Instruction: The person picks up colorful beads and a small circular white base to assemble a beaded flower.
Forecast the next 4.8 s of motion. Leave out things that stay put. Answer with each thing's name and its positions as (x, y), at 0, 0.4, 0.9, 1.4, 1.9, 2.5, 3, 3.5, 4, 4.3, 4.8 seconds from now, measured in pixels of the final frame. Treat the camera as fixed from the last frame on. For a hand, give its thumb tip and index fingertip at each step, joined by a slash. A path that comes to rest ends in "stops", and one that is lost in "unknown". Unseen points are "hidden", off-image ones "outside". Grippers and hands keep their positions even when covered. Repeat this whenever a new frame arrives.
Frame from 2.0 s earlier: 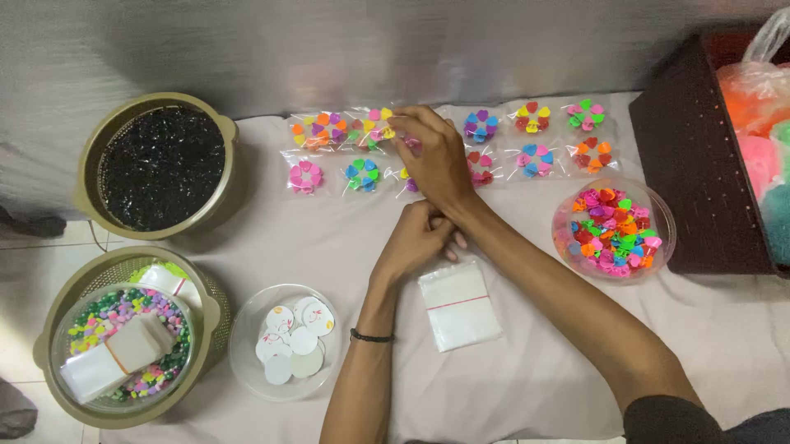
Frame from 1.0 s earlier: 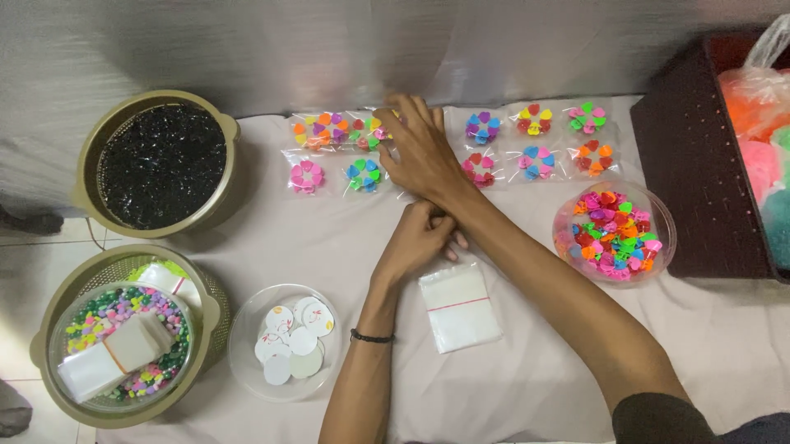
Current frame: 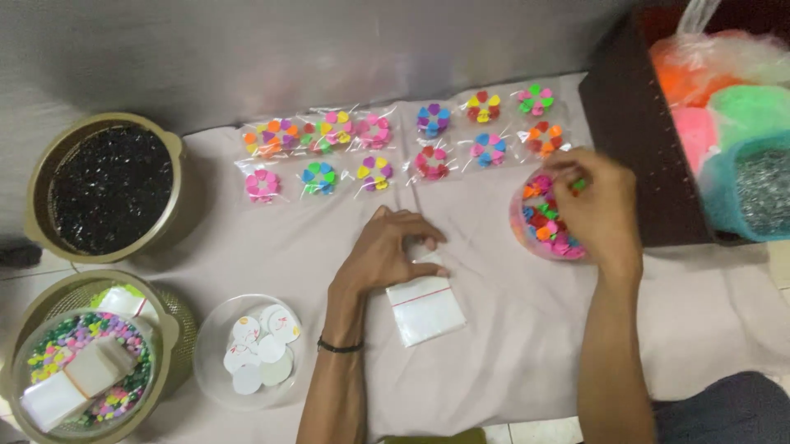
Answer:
white circular base: hidden hidden hidden hidden hidden hidden hidden hidden hidden (236, 360) (414, 257)
bundle of clear plastic bags: (425, 305) (425, 305) (431, 274) (426, 271) (426, 250) (449, 276) (443, 281) stops
clear bowl of colorful heart beads: (562, 212) (562, 212) (562, 212) (562, 212) (539, 211) (520, 218) (530, 218) stops
pink heart bead: hidden hidden hidden hidden hidden (513, 184) (530, 187) (546, 176) (554, 169) hidden hidden
left hand: (443, 276)/(443, 247) (442, 274)/(450, 247) (430, 233)/(441, 228) (423, 234)/(420, 228) (416, 215)/(414, 213) (431, 245)/(437, 231) (412, 257)/(416, 240) (282, 362)/(283, 338) (280, 359)/(277, 340) (263, 356)/(252, 346) (426, 257)/(419, 250)
right hand: (562, 182)/(546, 169) (535, 226)/(525, 205) (532, 205)/(519, 186) (538, 189)/(531, 174) (504, 218)/(497, 196) (512, 192)/(511, 184) (528, 195)/(526, 192) (542, 182)/(531, 168) (549, 170)/(538, 164) (532, 181)/(527, 195) (523, 197)/(522, 193)

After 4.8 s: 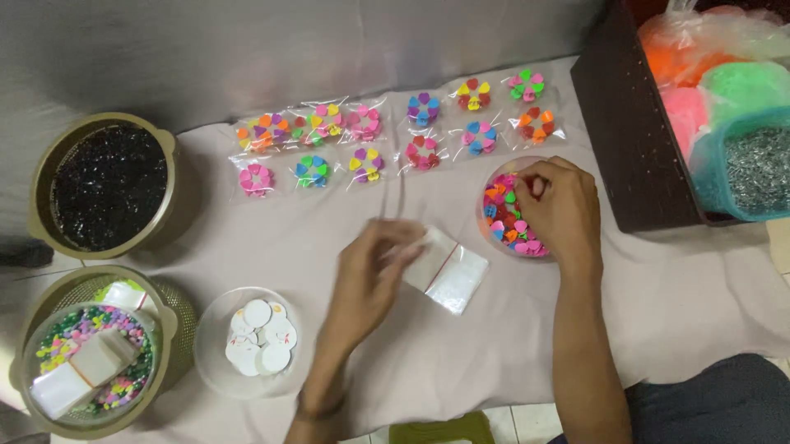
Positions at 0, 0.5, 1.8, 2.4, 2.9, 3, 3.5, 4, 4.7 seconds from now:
white circular base: (407, 244) (434, 205) (428, 200) (431, 198) (421, 188) (424, 189) (424, 191) (427, 192) (440, 199)
orange heart bead: hidden (505, 184) (462, 198) (447, 193) (517, 153) (532, 153) hidden hidden hidden
green heart bead: hidden hidden hidden hidden (507, 199) (507, 199) (507, 199) (501, 199) (457, 191)
left hand: (419, 244)/(412, 238) (434, 200)/(435, 195) (437, 200)/(435, 198) (440, 198)/(442, 191) (429, 191)/(426, 177) (431, 192)/(428, 178) (431, 195)/(428, 181) (431, 196)/(431, 180) (437, 200)/(438, 189)
right hand: (521, 186)/(520, 181) (511, 190)/(510, 185) (467, 203)/(470, 196) (449, 204)/(442, 182) (520, 165)/(523, 139) (532, 161)/(531, 145) (518, 182)/(515, 172) (508, 206)/(506, 198) (465, 202)/(462, 190)

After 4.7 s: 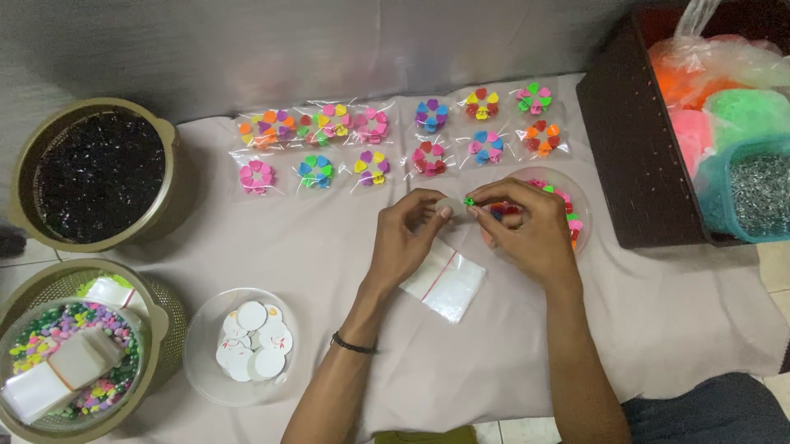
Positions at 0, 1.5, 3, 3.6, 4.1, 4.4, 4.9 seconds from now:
green heart bead: (469, 201) (445, 209) (445, 223) (443, 223) hidden hidden hidden
green heart bead: hidden hidden (527, 205) (460, 207) (461, 199) stops
left hand: (447, 209)/(448, 198) (435, 198)/(434, 183) (442, 205)/(441, 188) (441, 204)/(447, 199) (440, 204)/(435, 172) (445, 206)/(443, 177) (445, 209)/(448, 177)
right hand: (475, 213)/(473, 200) (547, 204)/(542, 190) (532, 213)/(536, 214) (459, 213)/(464, 207) (465, 205)/(465, 190) (471, 195)/(477, 181) (466, 202)/(469, 185)

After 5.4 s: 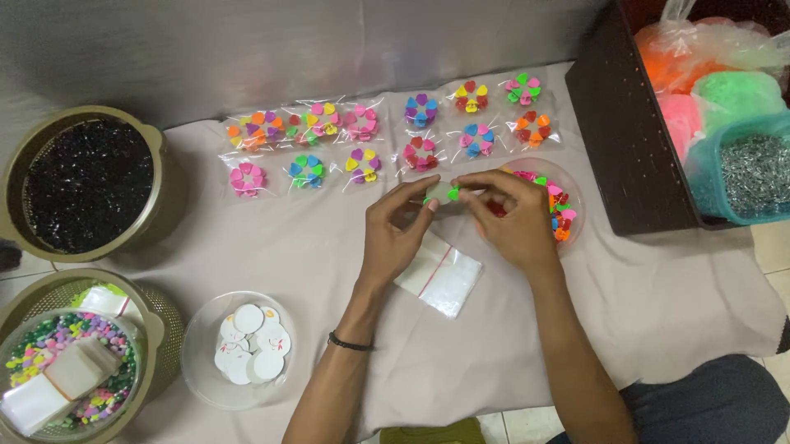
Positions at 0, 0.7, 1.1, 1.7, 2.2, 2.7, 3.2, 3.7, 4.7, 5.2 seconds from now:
green heart bead: (453, 192) (454, 208) (455, 209) (453, 204) (451, 214) stops
green heart bead: hidden (542, 186) (519, 186) (468, 187) (474, 187) (456, 186) (456, 191) stops
left hand: (435, 201)/(438, 175) (439, 204)/(439, 185) (439, 205)/(440, 186) (441, 203)/(441, 177) (445, 207)/(452, 189) (442, 203)/(443, 184) stops
right hand: (459, 200)/(456, 186) (536, 194)/(539, 182) (548, 192)/(541, 190) (470, 187)/(468, 183) (458, 191)/(469, 181) (461, 192)/(460, 182) (465, 191)/(458, 184) (502, 182)/(490, 175) (516, 214)/(504, 196) (499, 229)/(493, 223)

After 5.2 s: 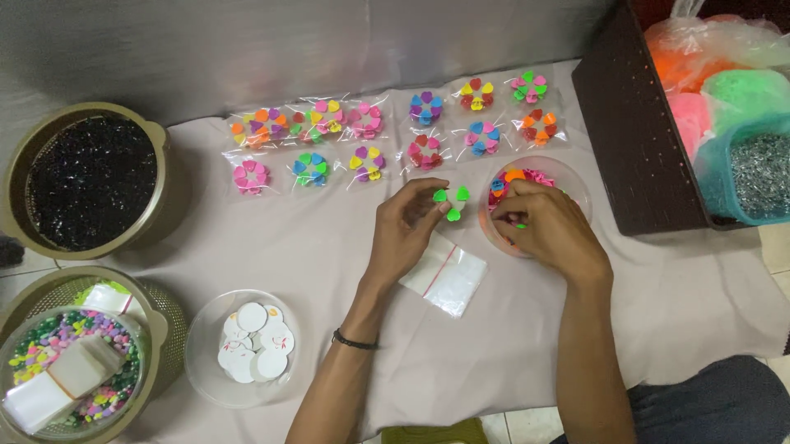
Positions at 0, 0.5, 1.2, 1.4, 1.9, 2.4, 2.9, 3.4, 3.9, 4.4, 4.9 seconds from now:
green heart bead: (463, 194) (462, 199) (460, 205) (459, 207) (462, 210) (463, 211) (463, 211) (465, 212) (457, 190) (464, 193) (446, 186)
orange heart bead: hidden (508, 176) (455, 192) (457, 190) (458, 196) (458, 197) (455, 198) (457, 198) (445, 188) (450, 192) (433, 188)
right hand: (503, 230)/(497, 223) (506, 208)/(503, 198) (459, 199)/(457, 200) (464, 194)/(459, 195) (467, 196)/(463, 198) (467, 199)/(463, 196) (462, 198)/(459, 195) (463, 198)/(464, 199) (528, 198)/(522, 191) (505, 232)/(494, 223) (517, 190)/(513, 186)

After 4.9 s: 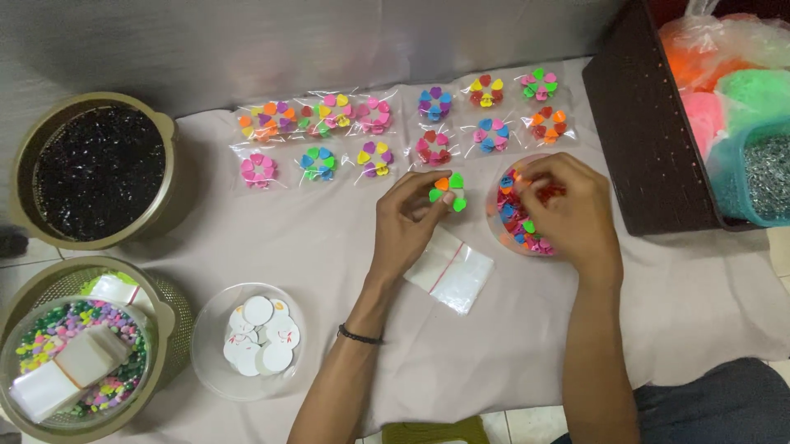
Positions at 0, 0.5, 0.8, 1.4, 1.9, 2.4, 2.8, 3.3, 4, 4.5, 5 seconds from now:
white circular base: (448, 192) (453, 195) (454, 196) (455, 200) (458, 205) (444, 193) (442, 189) (445, 188) (447, 188) (451, 190) (459, 190)
green heart bead: (434, 195) (436, 201) (438, 202) (442, 205) (444, 206) (429, 200) (437, 201) (447, 202) (453, 202) (458, 204) (469, 203)
green heart bead: (459, 203) (465, 207) (466, 207) (469, 210) (471, 215) (458, 197) (457, 189) (458, 179) (456, 178) (459, 179) (466, 178)
green heart bead: (456, 181) (455, 184) (456, 185) (459, 186) (462, 194) (440, 182) (436, 179) (434, 183) (432, 186) (437, 191) (446, 196)
orange heart bead: (442, 184) (441, 189) (443, 191) (445, 193) (451, 196) (430, 189) (429, 188) hidden hidden hidden (455, 204)
orange heart bead: (517, 178) (471, 186) (470, 187) (471, 196) (471, 204) (454, 184) (450, 178) (445, 176) (441, 176) (443, 179) (450, 181)
orange heart bead: hidden hidden hidden hidden hidden hidden hidden (523, 171) (470, 189) (466, 190) (474, 190)
left hand: (450, 194)/(449, 170) (456, 198)/(446, 179) (458, 201)/(447, 180) (465, 204)/(453, 183) (466, 208)/(457, 183) (448, 191)/(441, 172) (443, 189)/(442, 169) (443, 190)/(432, 175) (450, 191)/(444, 163) (455, 194)/(446, 165) (441, 188)/(438, 163)
right hand: (526, 186)/(522, 183) (472, 190)/(474, 188) (474, 191)/(471, 191) (463, 184)/(464, 176) (470, 187)/(459, 187) (512, 223)/(501, 210) (507, 214)/(499, 196) (522, 181)/(529, 178) (461, 195)/(466, 180) (465, 195)/(469, 183) (472, 185)/(470, 172)

